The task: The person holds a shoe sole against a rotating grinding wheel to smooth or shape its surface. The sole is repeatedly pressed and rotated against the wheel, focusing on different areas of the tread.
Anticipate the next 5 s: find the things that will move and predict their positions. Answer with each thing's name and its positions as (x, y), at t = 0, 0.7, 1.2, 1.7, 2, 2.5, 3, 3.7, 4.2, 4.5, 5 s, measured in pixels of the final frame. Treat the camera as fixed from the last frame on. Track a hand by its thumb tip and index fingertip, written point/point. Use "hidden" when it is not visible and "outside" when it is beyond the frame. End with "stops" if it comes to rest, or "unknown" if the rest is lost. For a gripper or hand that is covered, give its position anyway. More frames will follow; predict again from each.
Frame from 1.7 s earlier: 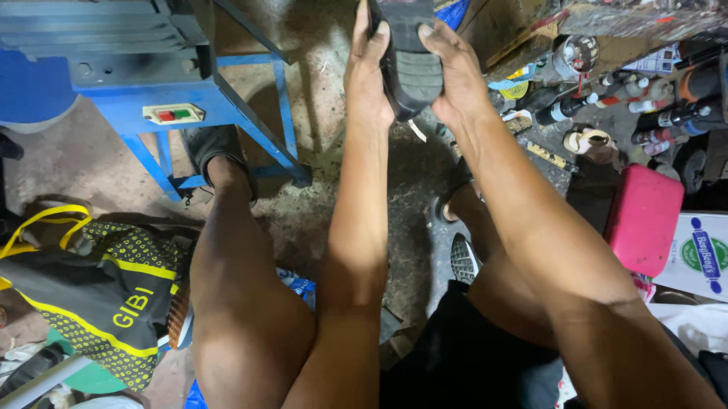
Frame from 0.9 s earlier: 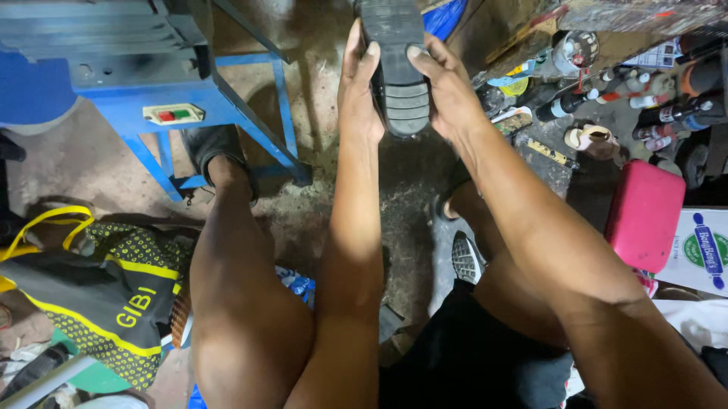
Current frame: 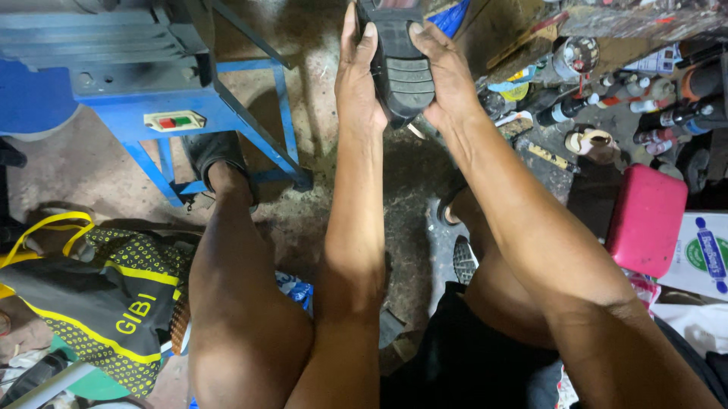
black strap shoe with gray ridged sole: (403, 51) (386, 55) (391, 71) (384, 68) (387, 76) (383, 95) (387, 83) (400, 61) (411, 50) (415, 57) (414, 73)
left hand: (371, 30)/outside (357, 30)/outside (371, 54)/(350, 12) (362, 44)/(352, 10) (366, 53)/(352, 14) (369, 84)/(355, 41) (369, 59)/(359, 22) (364, 36)/(376, 8) (371, 16)/outside (378, 31)/(378, 4) (385, 51)/(382, 17)
right hand: (415, 28)/(407, 17) (398, 31)/(389, 18) (406, 57)/(396, 35) (398, 36)/(393, 23) (400, 45)/(391, 27) (395, 59)/(400, 34) (398, 37)/(396, 17) (409, 42)/(406, 21) (423, 21)/(420, 6) (425, 37)/(419, 13) (424, 60)/(418, 25)

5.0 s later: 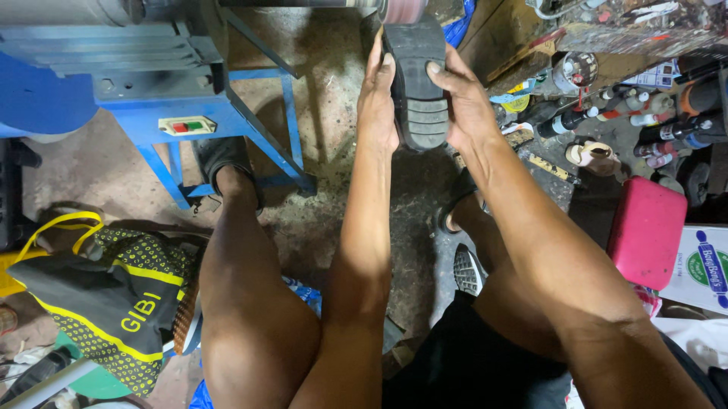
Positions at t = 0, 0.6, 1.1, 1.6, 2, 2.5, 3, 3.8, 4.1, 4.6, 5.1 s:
black strap shoe with gray ridged sole: (419, 80) (412, 92) (410, 95) (403, 102) (406, 97) (407, 94) (388, 72) (391, 65) (398, 97) (423, 83) (420, 96)
left hand: (390, 58)/(387, 25) (393, 60)/(385, 34) (392, 60)/(384, 32) (380, 74)/(371, 41) (387, 76)/(375, 41) (388, 65)/(379, 34) (342, 53)/(347, 17) (355, 47)/(345, 6) (363, 86)/(354, 44) (376, 62)/(380, 29) (376, 66)/(377, 37)
right hand: (428, 67)/(423, 34) (417, 57)/(414, 35) (417, 55)/(413, 31) (405, 65)/(405, 38) (410, 68)/(409, 38) (414, 59)/(412, 34) (388, 63)/(382, 32) (396, 60)/(386, 24) (396, 89)/(393, 55) (417, 64)/(412, 43) (418, 76)/(414, 47)

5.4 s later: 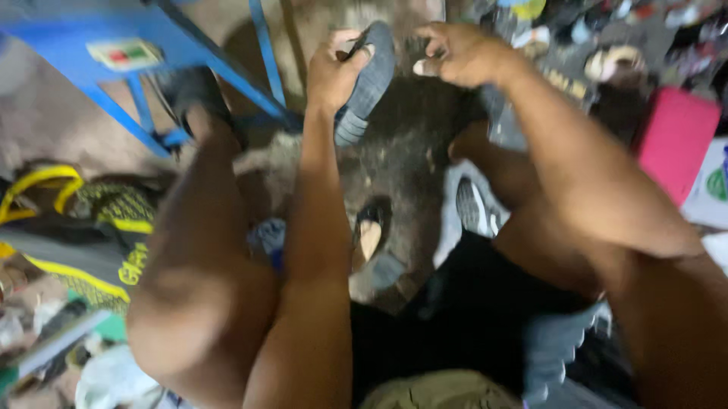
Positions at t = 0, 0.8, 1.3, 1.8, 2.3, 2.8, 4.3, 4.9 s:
black strap shoe with gray ridged sole: (365, 82) (356, 140) (323, 199) (323, 199) (323, 199) (323, 199) (323, 199) hidden
black strap shoe with worn gray sole: (370, 233) (370, 233) (391, 194) (385, 178) hidden outside outside hidden
left hand: (370, 45)/(358, 30) (351, 137)/(340, 127) (351, 113)/(346, 107) (387, 124)/(396, 104) (340, 28)/(344, 14) outside outside outside
right hand: (422, 65)/(426, 26) (383, 227)/(393, 224) (399, 172)/(389, 167) (390, 128)/(367, 137) (379, 98)/(367, 68) outside outside outside

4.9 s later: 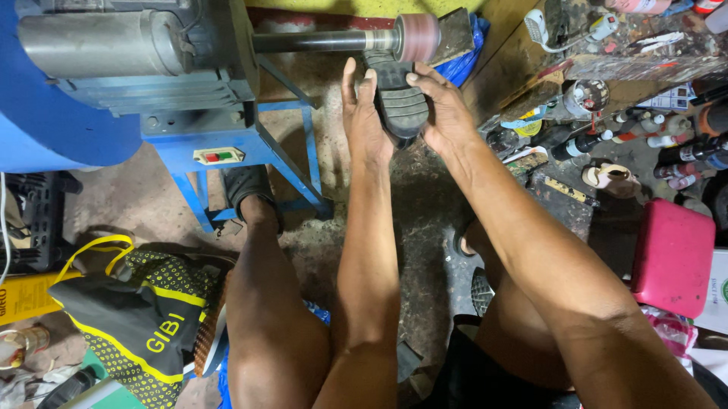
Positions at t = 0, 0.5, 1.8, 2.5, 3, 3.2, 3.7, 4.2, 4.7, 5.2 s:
black strap shoe with worn gray sole: (397, 93) (403, 94) (397, 104) (408, 97) (404, 90) (407, 90) (423, 87) (423, 86) (413, 102) (406, 110)
left hand: (368, 76)/(352, 58) (376, 77)/(357, 57) (387, 94)/(375, 79) (378, 90)/(384, 63) (373, 73)/(374, 54) (377, 73)/(376, 56) (391, 71)/(390, 55) (395, 71)/(391, 52) (387, 90)/(390, 72) (388, 96)/(380, 84)
right hand: (413, 79)/(414, 65) (420, 80)/(420, 65) (411, 110)/(409, 76) (423, 90)/(422, 70) (419, 76)/(412, 66) (423, 76)/(417, 68) (436, 73)/(428, 67) (438, 72)/(431, 67) (430, 101)/(427, 74) (421, 108)/(417, 81)

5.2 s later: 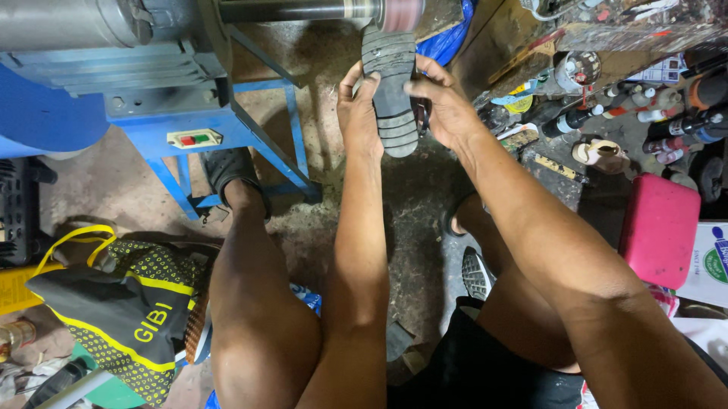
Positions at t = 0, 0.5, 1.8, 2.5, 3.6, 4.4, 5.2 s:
black strap shoe with worn gray sole: (392, 91) (382, 70) (373, 81) (383, 91) (386, 93) (387, 98) (386, 110)
left hand: (374, 76)/(365, 64) (353, 57)/(341, 28) (351, 67)/(340, 43) (366, 81)/(350, 43) (368, 78)/(354, 42) (368, 84)/(361, 50) (358, 97)/(366, 64)
right hand: (407, 88)/(402, 59) (395, 54)/(390, 36) (380, 60)/(379, 35) (393, 79)/(389, 43) (390, 65)/(390, 36) (387, 62)/(387, 38) (391, 82)/(394, 47)

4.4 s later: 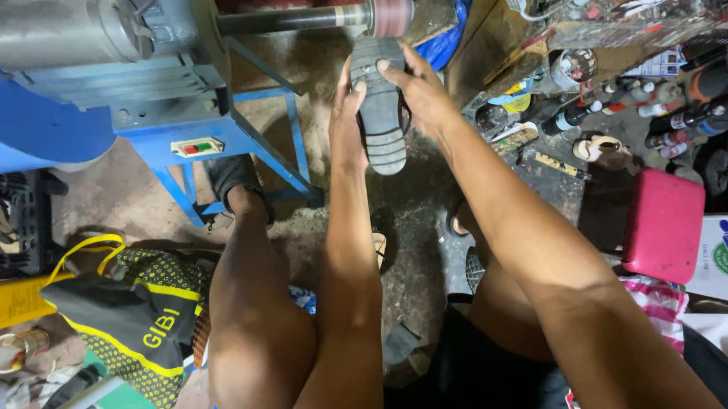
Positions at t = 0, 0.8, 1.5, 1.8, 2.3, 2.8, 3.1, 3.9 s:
black strap shoe with worn gray sole: (381, 105) (382, 115) (401, 69) (405, 73) (407, 85) (403, 94) (400, 104) (397, 107)
left hand: (362, 92)/(355, 59) (353, 105)/(360, 73) (365, 50)/(369, 28) (369, 51)/(370, 28) (374, 65)/(373, 37) (371, 79)/(370, 51) (372, 81)/(370, 60) (378, 91)/(369, 62)
right hand: (380, 69)/(379, 47) (385, 88)/(386, 55) (408, 56)/(402, 32) (411, 56)/(402, 32) (414, 74)/(405, 41) (412, 92)/(406, 46) (400, 76)/(402, 44) (396, 80)/(398, 43)

